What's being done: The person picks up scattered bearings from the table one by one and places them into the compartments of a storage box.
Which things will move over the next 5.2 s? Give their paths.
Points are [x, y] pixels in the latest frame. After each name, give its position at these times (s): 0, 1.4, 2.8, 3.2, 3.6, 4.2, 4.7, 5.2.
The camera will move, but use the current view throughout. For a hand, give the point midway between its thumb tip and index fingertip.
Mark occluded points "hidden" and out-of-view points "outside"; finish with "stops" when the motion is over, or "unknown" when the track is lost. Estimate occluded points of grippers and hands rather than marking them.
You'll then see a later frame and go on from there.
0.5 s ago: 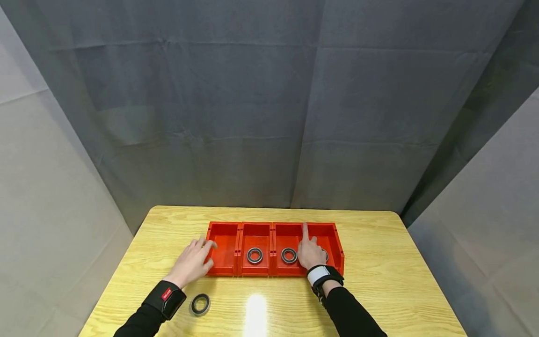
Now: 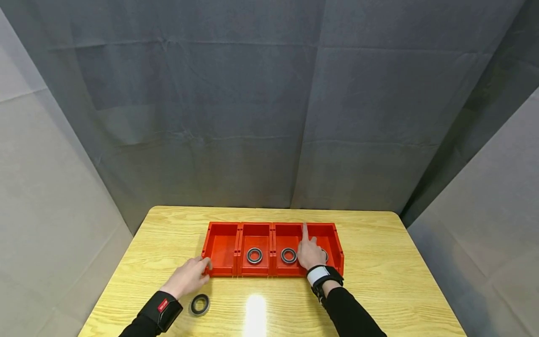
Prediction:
metal ring bearing: [200, 304] [201, 303] [194, 285] [196, 274] [204, 257] [215, 246] [217, 243] [220, 242]
left hand: [212, 273] [210, 300] [203, 285] [204, 274] [212, 256] [222, 243] [223, 241] [226, 241]

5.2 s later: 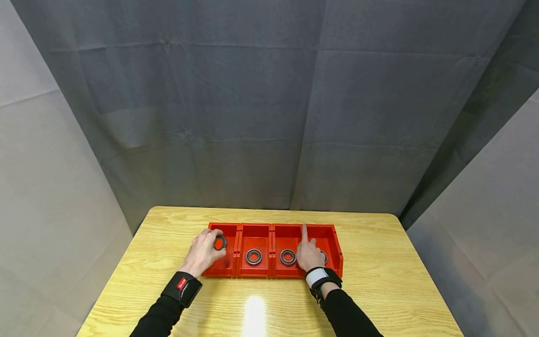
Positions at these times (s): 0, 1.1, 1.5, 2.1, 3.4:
metal ring bearing: [219, 242] [224, 245] [226, 249] [226, 252] [225, 254]
left hand: [225, 242] [230, 246] [233, 249] [234, 253] [231, 243]

